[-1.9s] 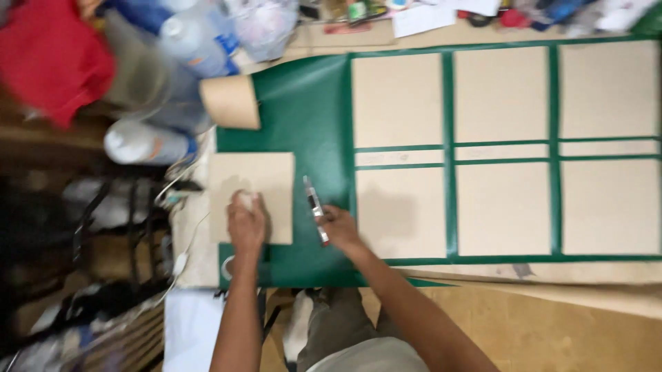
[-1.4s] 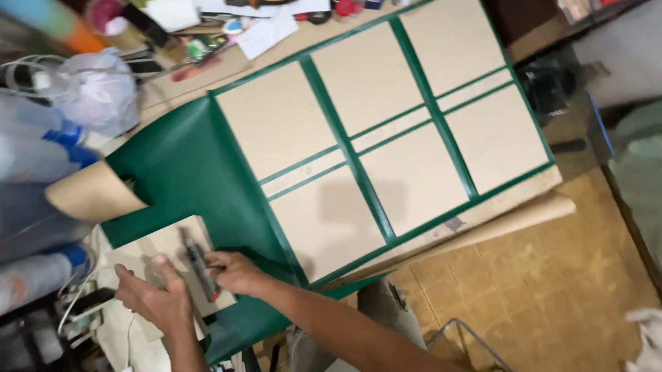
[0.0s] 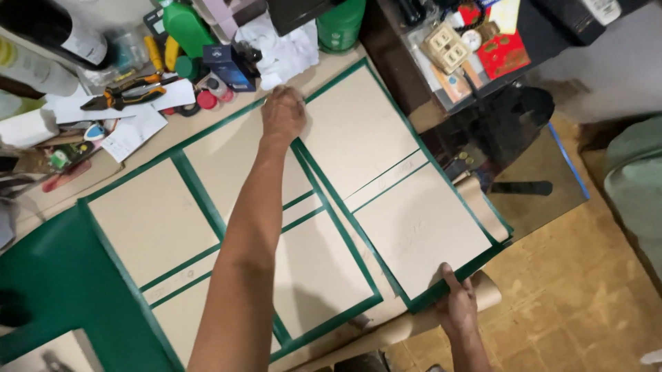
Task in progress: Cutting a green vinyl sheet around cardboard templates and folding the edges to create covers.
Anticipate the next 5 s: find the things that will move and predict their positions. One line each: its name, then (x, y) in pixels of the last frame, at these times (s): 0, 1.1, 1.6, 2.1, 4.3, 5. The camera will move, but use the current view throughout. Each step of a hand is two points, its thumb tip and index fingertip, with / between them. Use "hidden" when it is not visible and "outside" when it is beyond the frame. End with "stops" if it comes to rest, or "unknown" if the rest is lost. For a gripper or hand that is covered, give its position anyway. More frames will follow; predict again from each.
green vinyl and cardboard cover: (388, 184) hidden hidden (384, 329) hidden hidden
green vinyl and cardboard cover: (292, 214) (291, 219) (275, 221) (291, 248) hidden hidden
green vinyl and cardboard cover: (181, 277) (181, 277) (181, 277) (181, 277) (213, 242) (212, 292)
left hand: (297, 101)/(299, 103) (206, 138)/(193, 124) (198, 155)/(192, 129) (309, 324)/(303, 322) (151, 150)/(150, 146) (185, 334)/(203, 304)

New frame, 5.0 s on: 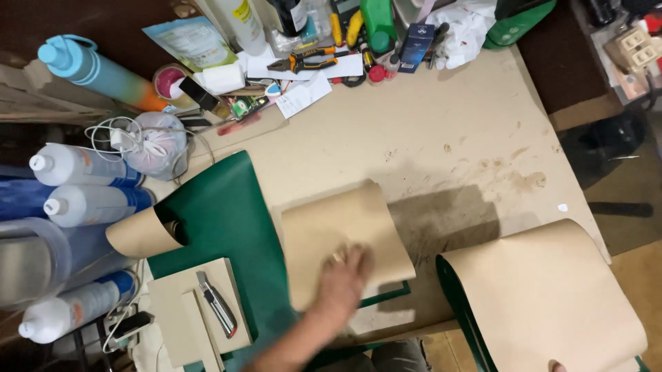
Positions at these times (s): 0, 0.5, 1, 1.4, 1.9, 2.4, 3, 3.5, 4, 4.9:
green vinyl and cardboard cover: hidden (365, 257) (351, 258) (353, 272) (372, 288) (561, 287) outside outside (628, 235) (610, 219)
small black pouch: hidden hidden hidden hidden hidden hidden (643, 221) (553, 228) (566, 226) (594, 221)
left hand: (350, 270)/(367, 246) (368, 324)/(363, 303) (335, 231)/(332, 191) (326, 244)/(328, 224) (333, 279)/(327, 247) (490, 266)/(466, 228) outside (550, 228)/(564, 212) (596, 173)/(573, 173) outside

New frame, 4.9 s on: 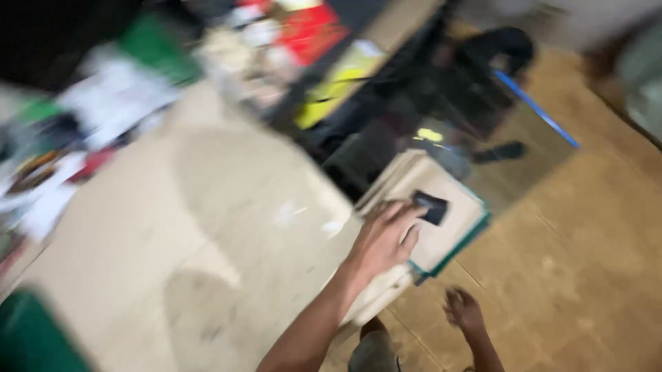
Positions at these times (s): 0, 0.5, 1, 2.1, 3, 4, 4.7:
green vinyl and cardboard cover: (429, 215) (429, 215) (429, 215) (448, 210) (538, 213) (422, 197) (418, 193)
small black pouch: (429, 208) (429, 208) hidden (444, 211) (541, 214) (409, 203) (412, 202)
left hand: (415, 228)/(425, 210) outside outside (408, 200)/(396, 197) (493, 233)/(480, 221) (474, 233)/(464, 231) (440, 255)/(430, 248)

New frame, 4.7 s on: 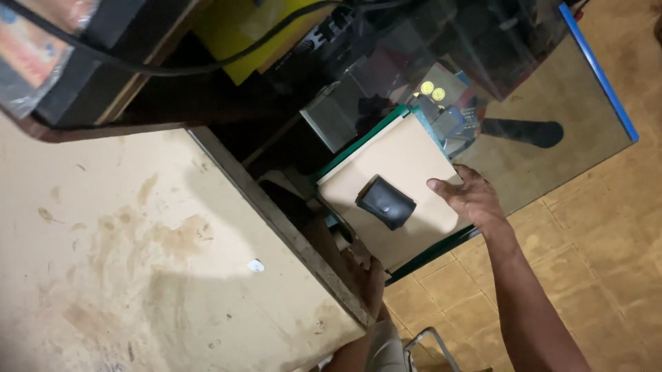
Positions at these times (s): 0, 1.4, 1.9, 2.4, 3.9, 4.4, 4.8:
green vinyl and cardboard cover: (393, 196) (417, 187) stops
small black pouch: (386, 202) (401, 195) stops
left hand: (412, 270)/(401, 252) (358, 291)/(357, 271) outside outside outside outside outside
right hand: (431, 181)/(451, 167) (465, 193)/(482, 175) unknown

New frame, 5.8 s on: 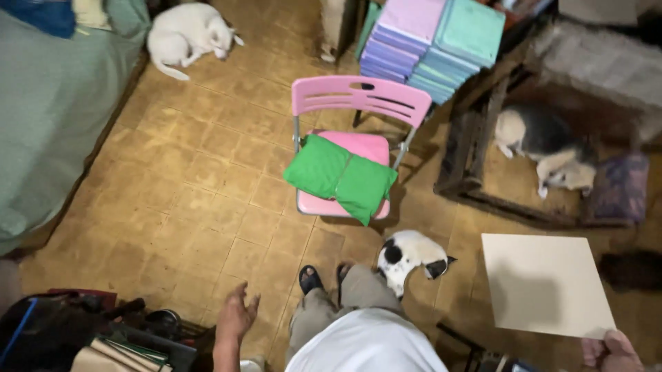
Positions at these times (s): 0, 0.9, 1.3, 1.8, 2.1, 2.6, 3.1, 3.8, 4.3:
square cardboard sheet: (546, 285) (541, 110) (494, 65) (469, 44) (466, 43) (468, 45) (467, 43) (471, 43) (477, 68)
left hand: (259, 296)/(248, 283) (407, 121)/(402, 111) (461, 79)/(454, 76) (462, 31)/(442, 38) (457, 35)/(441, 37) (463, 43)/(439, 41) (454, 43)/(442, 38) (455, 44)/(446, 38) (465, 97)/(459, 98)
right hand: (610, 334)/(614, 332) (603, 108)/(607, 99) (545, 25)/(543, 22) (500, 28)/(500, 25) (497, 26)/(498, 24) (499, 25)/(500, 23) (500, 23)/(500, 23) (507, 23)/(507, 21) (504, 22)/(500, 19)

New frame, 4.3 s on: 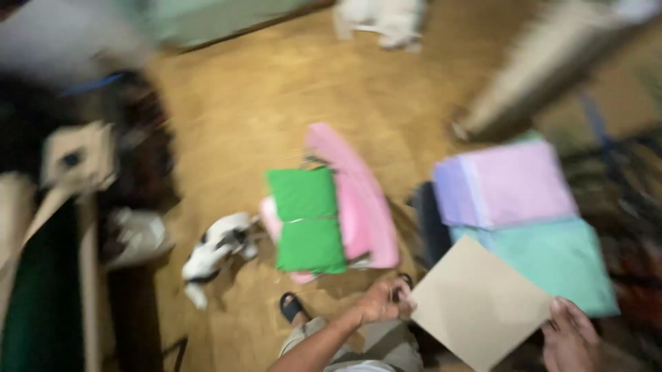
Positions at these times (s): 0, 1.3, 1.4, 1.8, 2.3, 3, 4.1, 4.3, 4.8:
square cardboard sheet: (479, 303) outside outside outside outside outside stops
left hand: (412, 304)/(407, 298) outside outside outside outside outside unknown
right hand: (550, 308)/(556, 301) outside outside outside outside outside (26, 228)/(34, 231) (32, 230)/(30, 223) outside

